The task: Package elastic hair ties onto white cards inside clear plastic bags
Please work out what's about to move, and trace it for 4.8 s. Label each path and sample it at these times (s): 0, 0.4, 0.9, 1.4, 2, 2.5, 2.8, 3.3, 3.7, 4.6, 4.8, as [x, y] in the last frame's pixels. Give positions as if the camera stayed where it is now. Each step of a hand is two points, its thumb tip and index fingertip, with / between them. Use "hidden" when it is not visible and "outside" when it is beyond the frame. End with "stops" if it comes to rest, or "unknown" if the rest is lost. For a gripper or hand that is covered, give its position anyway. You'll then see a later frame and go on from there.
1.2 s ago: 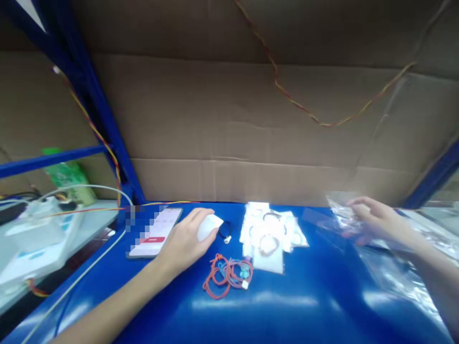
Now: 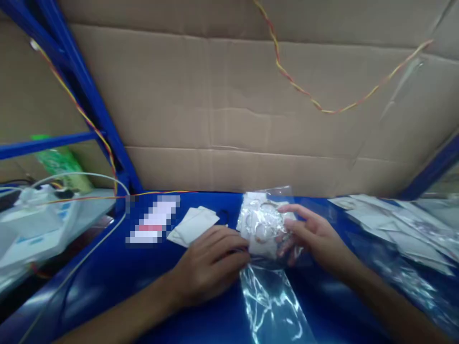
clear plastic bag: [273, 301] [254, 253] [238, 221] [237, 261] [252, 277] [245, 279] [243, 272] [248, 275] [251, 272] [240, 273] [240, 277]
clear plastic bag: [268, 222] [323, 221] [323, 240] stops
white display card: [195, 226] [195, 226] [195, 226] [195, 226] [195, 226] [195, 226] [195, 226] [201, 221] [206, 215] [247, 256] [247, 255]
left hand: [240, 262]/[255, 258] [234, 234]/[234, 241] [235, 240]/[230, 247] [231, 257]/[235, 254] [237, 234]/[237, 234] [239, 245]/[239, 224] [219, 218]/[223, 218] [210, 227]/[205, 213] [215, 223]/[210, 207] [224, 243]/[236, 240] [227, 239]/[240, 245]
right hand: [284, 219]/[278, 211] [326, 212]/[330, 212] [270, 249]/[262, 246] [244, 255]/[232, 232] [245, 249]/[247, 227] [246, 247]/[236, 244] [250, 244]/[241, 239] [253, 234]/[250, 233] [253, 235]/[250, 231] [260, 240]/[256, 252] [261, 239]/[257, 252]

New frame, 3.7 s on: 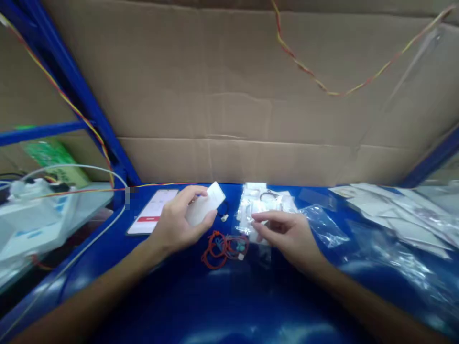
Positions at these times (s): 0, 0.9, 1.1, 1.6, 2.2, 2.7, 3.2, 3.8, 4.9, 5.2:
clear plastic bag: [251, 260] [241, 262] [241, 265] [239, 263] [220, 268] [221, 266] [220, 269] [216, 271] [232, 259] [241, 258]
white display card: [204, 204] [247, 245] [248, 244] [249, 243] [269, 198] [265, 194] [256, 208] [253, 222] [233, 260] [241, 262]
left hand: [214, 213]/[208, 198] [224, 232]/[236, 230] [226, 228]/[240, 234] [224, 221]/[242, 224] [238, 231]/[236, 221] [236, 230]/[229, 232] [239, 234]/[240, 218] [243, 239]/[242, 218] [240, 240]/[242, 210] [244, 248]/[248, 211]
right hand: [253, 224]/[250, 221] [260, 229]/[256, 240] [262, 228]/[257, 241] [264, 223]/[256, 229] [289, 191]/[276, 189] [278, 210]/[268, 189] [270, 207]/[266, 198] [267, 213]/[260, 196] [250, 246]/[238, 228] [252, 238]/[247, 231]

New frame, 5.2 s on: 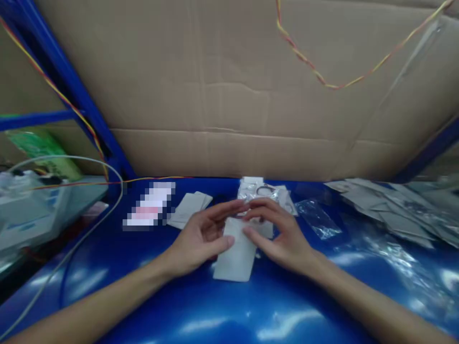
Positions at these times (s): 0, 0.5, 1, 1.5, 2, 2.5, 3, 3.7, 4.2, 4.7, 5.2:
clear plastic bag: [237, 248] [250, 252] [240, 268] [227, 242] [216, 215] [215, 211] [213, 217] [234, 272] [234, 266] [239, 260] [222, 269]
white display card: [236, 249] [250, 254] [240, 268] [226, 246] [217, 218] [216, 216] [213, 220] [234, 276] [234, 270] [239, 264] [221, 272]
pink hair tie with charm: [233, 241] [233, 241] [233, 241] [233, 241] [233, 241] [232, 244] [253, 214] [243, 220] [240, 217] [238, 220] [240, 238]
left hand: [240, 239]/[245, 203] [233, 234]/[243, 200] [243, 240]/[245, 222] [226, 217]/[220, 201] [211, 202]/[201, 194] [210, 199]/[200, 193] [211, 200]/[202, 193] [241, 238]/[230, 225] [240, 232]/[228, 223] [237, 223]/[230, 225] [237, 224]/[233, 227]
right hand: [248, 230]/[243, 222] [258, 222]/[262, 225] [253, 221]/[257, 233] [256, 221]/[245, 222] [240, 256]/[238, 251] [240, 250]/[240, 252] [257, 206]/[263, 225] [251, 220]/[250, 219] [252, 226]/[242, 225] [245, 235]/[241, 231] [243, 263]/[235, 250]

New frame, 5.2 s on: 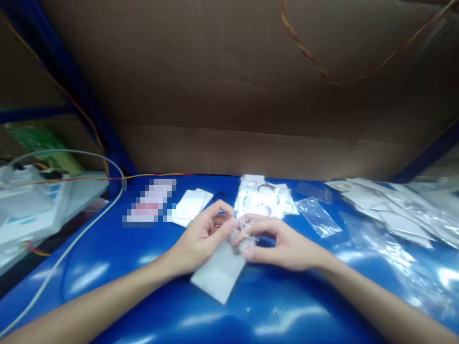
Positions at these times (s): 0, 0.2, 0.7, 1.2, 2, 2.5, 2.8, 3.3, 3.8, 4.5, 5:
clear plastic bag: [223, 265] [222, 260] [221, 263] [229, 245] [237, 238] [244, 232] [241, 227] [236, 228] [268, 178] [268, 193] [267, 191]
white display card: [222, 268] [220, 263] [220, 265] [228, 248] [236, 241] [244, 233] [241, 229] [236, 230] [268, 180] [268, 194] [267, 192]
white display card: [189, 206] [189, 206] [189, 206] [189, 206] [189, 206] [189, 206] [189, 206] [189, 206] [189, 206] [189, 206] [198, 199]
pink hair tie with charm: [242, 234] [240, 232] [229, 254] [232, 242] [239, 235] [245, 228] [243, 226] [237, 225] [268, 175] [267, 188] [266, 187]
left hand: [238, 220]/[234, 223] [236, 218]/[231, 220] [237, 220]/[231, 220] [232, 209]/[224, 210] [230, 215]/[236, 203] [234, 214]/[236, 213] [231, 209]/[233, 218] [232, 211]/[233, 225] [227, 206]/[226, 199] [226, 215]/[222, 217] [204, 206]/[202, 199]
right hand: [244, 258]/[235, 246] [246, 241]/[243, 218] [242, 273]/[230, 245] [244, 233]/[247, 206] [251, 214]/[247, 205] [254, 210]/[252, 214] [249, 219]/[248, 216] [246, 223]/[242, 228] [276, 184]/[272, 184] [279, 188]/[279, 188] [305, 195]/[310, 197]

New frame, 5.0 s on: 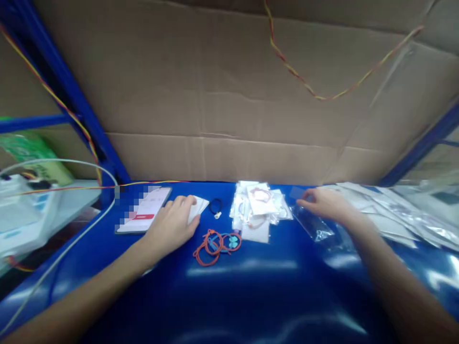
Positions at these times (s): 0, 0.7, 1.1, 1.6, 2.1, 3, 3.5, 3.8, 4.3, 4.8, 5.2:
clear plastic bag: [313, 222] [324, 236] [302, 217] [263, 180] [247, 226] [231, 255] [224, 242] [225, 242] [225, 263] [232, 266] [230, 270]
white display card: [194, 207] [207, 200] [214, 208] [212, 219] [218, 227] [241, 222] [264, 192] [260, 195] [254, 203] [259, 203] [254, 208]
left hand: [200, 214]/[198, 207] [212, 211]/[206, 195] [224, 222]/[207, 188] [227, 222]/[220, 218] [230, 224]/[228, 226] [225, 215]/[228, 244] [238, 236]/[223, 206] [239, 241]/[229, 201] [240, 229]/[241, 238] [243, 234]/[244, 237] [243, 238]/[239, 247]
right hand: [298, 201]/[303, 202] [308, 208]/[307, 210] [297, 191]/[295, 193] [277, 199]/[281, 177] [241, 237]/[260, 232] [258, 223]/[249, 221] [260, 210]/[260, 200] [258, 213]/[260, 207] [250, 221]/[255, 220] [252, 221]/[253, 211] [250, 227]/[251, 215]

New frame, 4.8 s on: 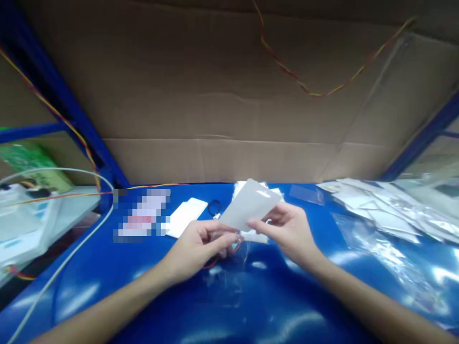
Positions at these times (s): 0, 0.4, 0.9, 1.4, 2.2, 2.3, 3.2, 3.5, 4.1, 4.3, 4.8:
clear plastic bag: [227, 270] [224, 274] [223, 279] [214, 278] [219, 259] [218, 259] [214, 264] [219, 261] [223, 250] [221, 249] [194, 231]
white display card: [250, 206] [244, 211] [244, 214] [243, 220] [221, 249] [221, 249] [213, 266] [218, 264] [222, 251] [221, 249] [191, 236]
left hand: [240, 236]/[242, 238] [240, 240]/[237, 249] [241, 240]/[240, 241] [241, 240]/[241, 237] [238, 232]/[238, 228] [236, 232]/[236, 225] [227, 217]/[233, 220] [229, 219]/[235, 217] [229, 263]/[254, 240] [234, 268]/[250, 237] [202, 195]/[219, 205]
right hand: [248, 222]/[249, 212] [246, 228]/[248, 216] [242, 234]/[245, 218] [243, 232]/[243, 219] [243, 240]/[236, 227] [244, 241]/[237, 223] [234, 272]/[224, 235] [237, 247]/[234, 232] [242, 248]/[237, 244] [241, 243]/[232, 237] [231, 264]/[216, 252]

